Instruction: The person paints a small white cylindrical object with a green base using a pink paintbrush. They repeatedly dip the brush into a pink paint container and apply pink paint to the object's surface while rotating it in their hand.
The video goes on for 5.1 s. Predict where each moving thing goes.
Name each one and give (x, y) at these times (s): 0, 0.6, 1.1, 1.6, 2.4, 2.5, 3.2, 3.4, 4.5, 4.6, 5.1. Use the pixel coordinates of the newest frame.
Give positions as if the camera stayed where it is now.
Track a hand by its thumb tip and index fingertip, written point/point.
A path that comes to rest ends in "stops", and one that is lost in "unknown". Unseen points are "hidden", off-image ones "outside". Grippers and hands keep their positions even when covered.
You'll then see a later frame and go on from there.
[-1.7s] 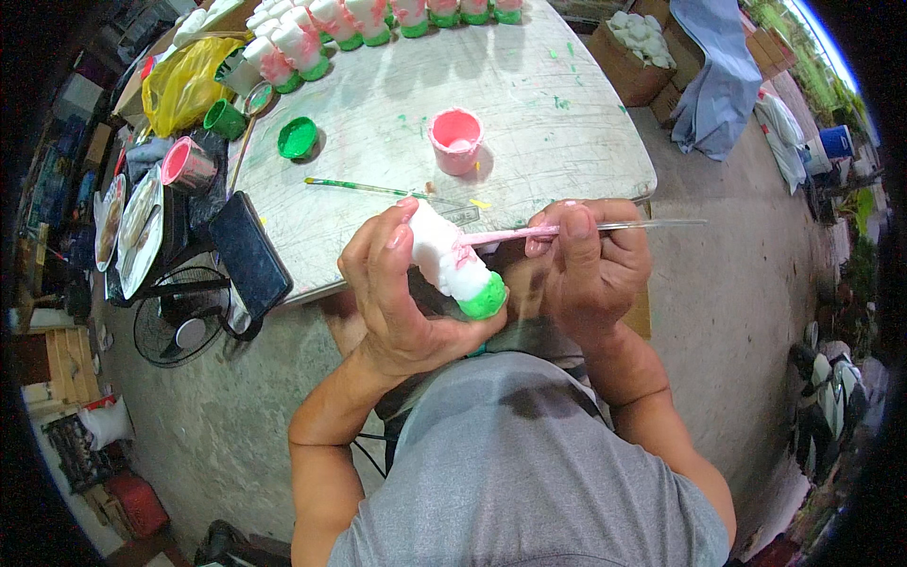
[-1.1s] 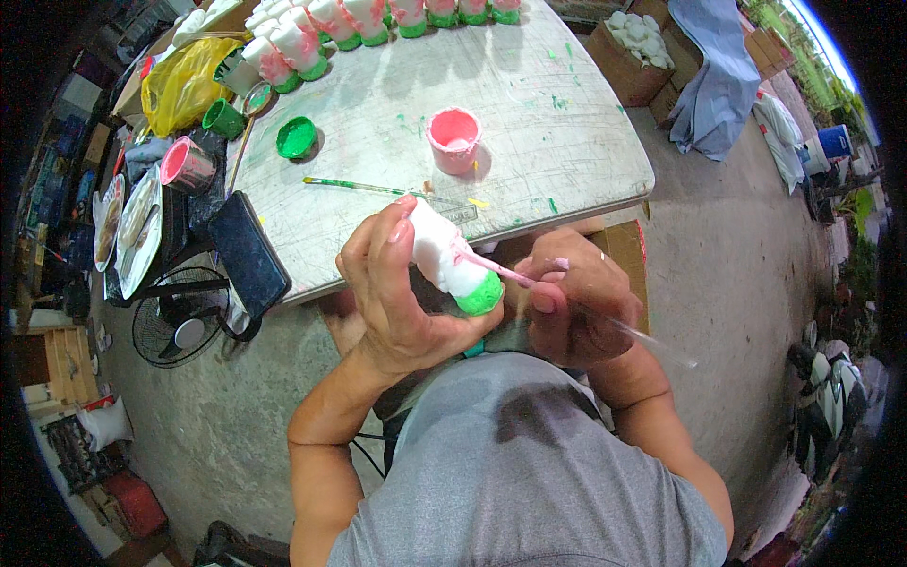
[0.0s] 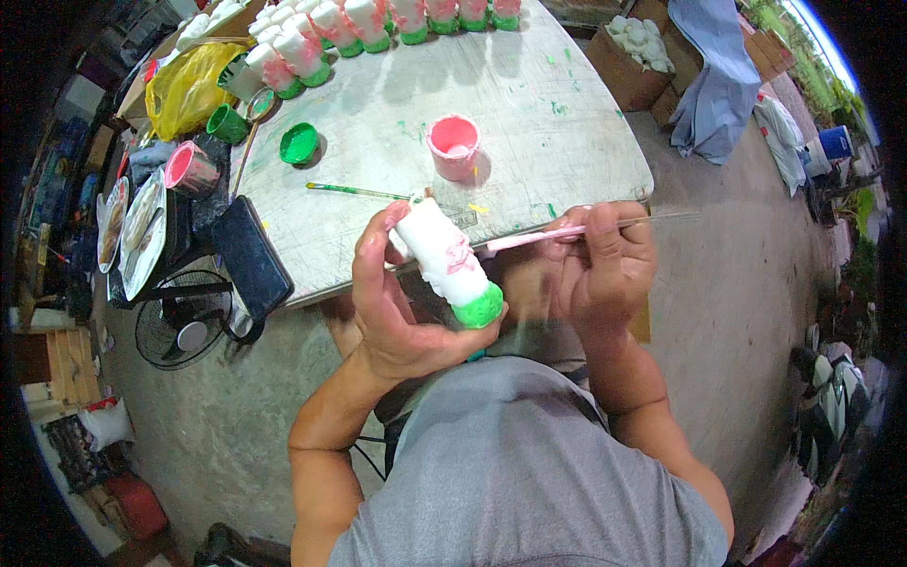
white candle with green base: (448, 261) (451, 267) (455, 266) (459, 268) (468, 282) stops
pink paintbrush with clear handle: (578, 230) (560, 248) (561, 251) (567, 250) (577, 241) (585, 239) (586, 275) (581, 274) (580, 274) (576, 273) (588, 276)
left hand: (494, 306)/(378, 225) (480, 329)/(411, 195) (489, 329)/(415, 196) (490, 333)/(420, 196) (493, 345)/(435, 221) (493, 345)/(436, 221) (486, 340)/(416, 196) (489, 349)/(401, 195) (488, 341)/(411, 198) (491, 344)/(411, 197) (487, 346)/(402, 198)
right hand: (598, 210)/(590, 216) (580, 228)/(567, 234) (578, 235)/(570, 237) (580, 236)/(574, 236) (598, 219)/(587, 225) (602, 219)/(589, 225) (609, 268)/(598, 263) (602, 264)/(593, 257) (599, 259)/(589, 258) (598, 259)/(588, 258) (609, 261)/(597, 262)

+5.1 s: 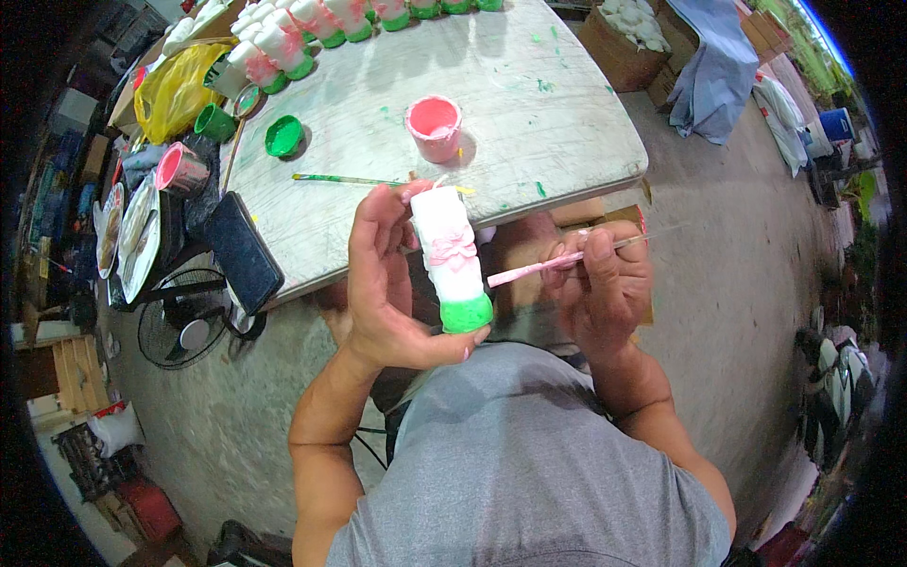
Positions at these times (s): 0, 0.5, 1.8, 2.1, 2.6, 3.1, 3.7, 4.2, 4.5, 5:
pink paintbrush with clear handle: (578, 255) (567, 252) (566, 246) (560, 244) (564, 248) (579, 249) (565, 277) (558, 284) (562, 284) (568, 275)
left hand: (476, 330)/(380, 183) (477, 343)/(370, 183) (479, 314)/(415, 207) (478, 310)/(417, 208) (479, 312)/(422, 207) (481, 310)/(424, 203) stops
right hand: (599, 238)/(587, 240) (589, 231)/(571, 237) (585, 235)/(579, 231) (577, 235)/(574, 229) (579, 239)/(578, 230) (593, 243)/(590, 234) (572, 270)/(574, 265) (568, 277)/(574, 270) (572, 277)/(577, 271) (576, 260)/(576, 259)

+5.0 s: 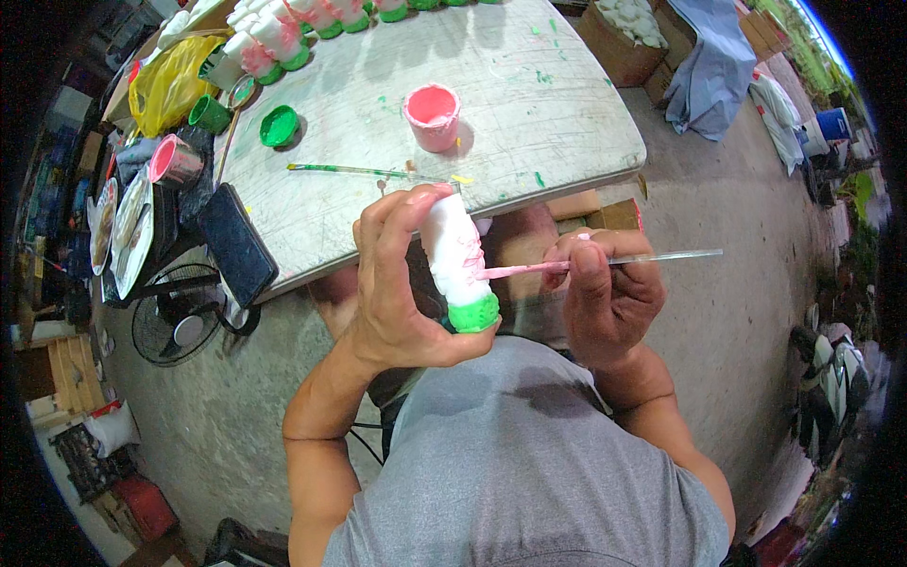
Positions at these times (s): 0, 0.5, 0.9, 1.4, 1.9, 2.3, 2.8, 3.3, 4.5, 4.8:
white candle with green base: (458, 260) (455, 257) (448, 249) (458, 260) (465, 268) (447, 265) (450, 272) (442, 245) stops
pink paintbrush with clear handle: (570, 265) (577, 262) (575, 241) (567, 223) (567, 222) (608, 205) (502, 188) (488, 154) (557, 243) (554, 245)
right hand: (579, 250)/(578, 249) (590, 248)/(588, 243) (594, 234)/(590, 228) (584, 213)/(578, 206) (579, 206)/(572, 205) (643, 217)/(617, 201) (481, 355)/(484, 187) (486, 300)/(475, 166) (556, 247)/(549, 232) (557, 246)/(549, 233)

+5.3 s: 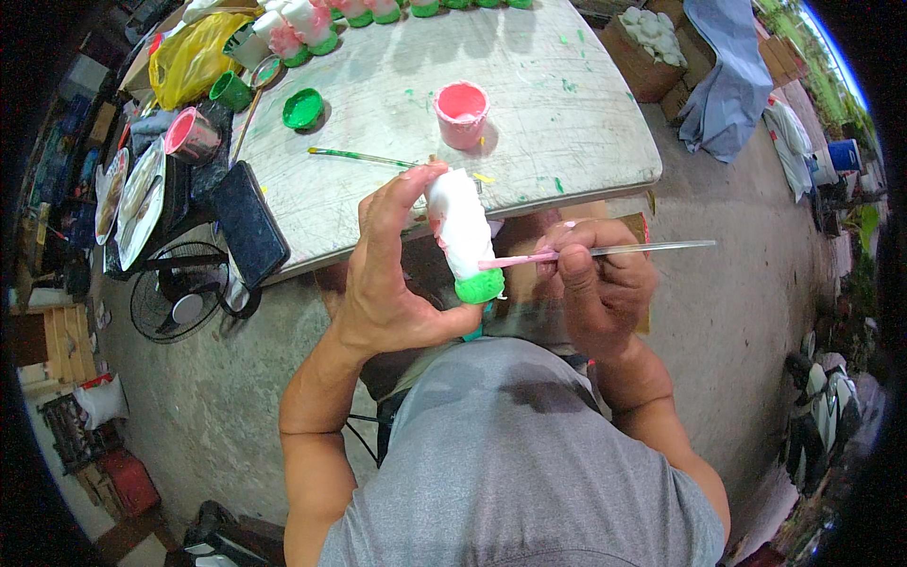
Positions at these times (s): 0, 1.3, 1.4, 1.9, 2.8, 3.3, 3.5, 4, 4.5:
white candle with green base: (463, 235) (459, 237) (457, 237) (461, 241) (442, 240) stops
pink paintbrush with clear handle: (572, 254) (570, 250) (574, 246) (578, 253) (578, 266) (580, 291) (579, 296) (581, 307) (577, 296)
left hand: (465, 287)/(417, 161) (471, 313)/(395, 166) (469, 315)/(394, 168) (471, 324)/(394, 171) (463, 322)/(395, 164) (469, 304)/(393, 186) (471, 302)/(391, 185) stops
right hand: (569, 251)/(560, 247) (581, 252)/(577, 238) (580, 247)/(576, 236) (580, 253)/(577, 238) (590, 275)/(592, 252) (567, 298)/(582, 285) (560, 305)/(578, 287) (553, 307)/(565, 304) (569, 297)/(580, 286)

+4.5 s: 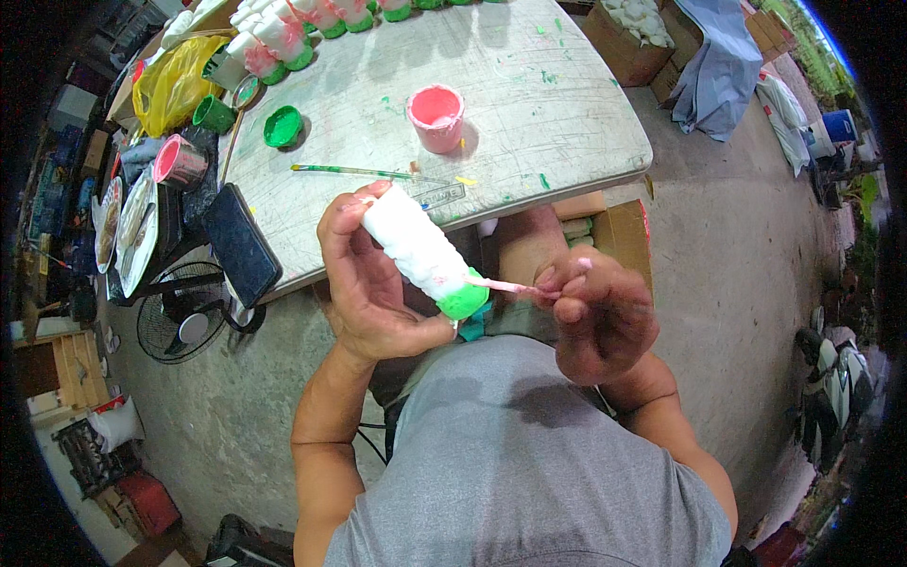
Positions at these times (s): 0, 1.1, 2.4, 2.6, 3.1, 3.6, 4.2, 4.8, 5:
white candle with green base: (425, 251) (433, 252) (439, 259) (423, 229) (424, 224) (425, 221) (427, 221) (435, 229) (434, 229)
pink paintbrush with clear handle: (564, 298) (600, 245) (517, 159) (560, 105) (463, 89) (527, 69) (566, 201) (544, 273) (548, 275)
left hand: (461, 312)/(360, 199) (466, 330)/(374, 190) (456, 324)/(370, 180) (441, 292)/(358, 157) (440, 288)/(365, 152) (440, 284)/(365, 148) (444, 270)/(354, 172) (458, 276)/(362, 168) (459, 278)/(359, 167)
right hand: (556, 299)/(567, 287) (621, 262)/(606, 235) (515, 288)/(503, 158) (540, 126)/(522, 89) (442, 102)/(459, 95) (514, 60)/(518, 68) (575, 202)/(581, 184) (532, 279)/(547, 263) (538, 277)/(550, 267)

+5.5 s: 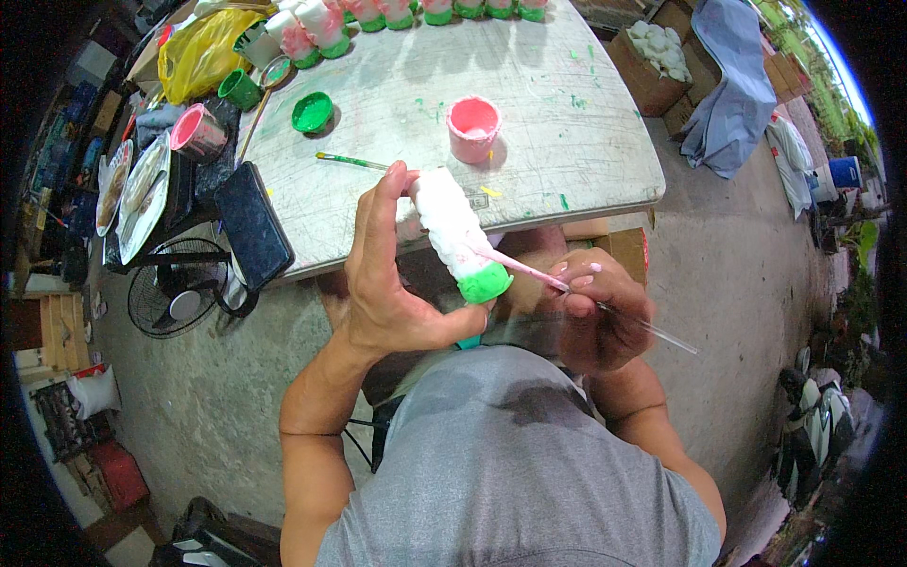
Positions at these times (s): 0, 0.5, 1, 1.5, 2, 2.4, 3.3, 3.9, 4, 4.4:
white candle with green base: (459, 235) (463, 248) (468, 261) (469, 271) (477, 276) (477, 272) (469, 270) (473, 274) (474, 278) (478, 282)
pink paintbrush with clear handle: (570, 289) (579, 252) (581, 242) (598, 255) (596, 263) (601, 253) (582, 302) (596, 287) (598, 254) (586, 241)
left hand: (480, 293)/(395, 161) (469, 310)/(400, 174) (475, 318)/(406, 180) (476, 337)/(414, 187) (478, 349)/(426, 192) (474, 339)/(426, 188) (462, 317)/(444, 187) (466, 320)/(453, 195) (466, 325)/(462, 200) (465, 332)/(470, 207)
right hand: (563, 308)/(580, 284) (594, 253)/(589, 240) (588, 241)/(588, 229) (612, 256)/(603, 242) (615, 262)/(605, 246) (618, 259)/(610, 244) (561, 313)/(577, 296) (584, 301)/(586, 276) (607, 261)/(595, 246) (599, 231)/(585, 227)

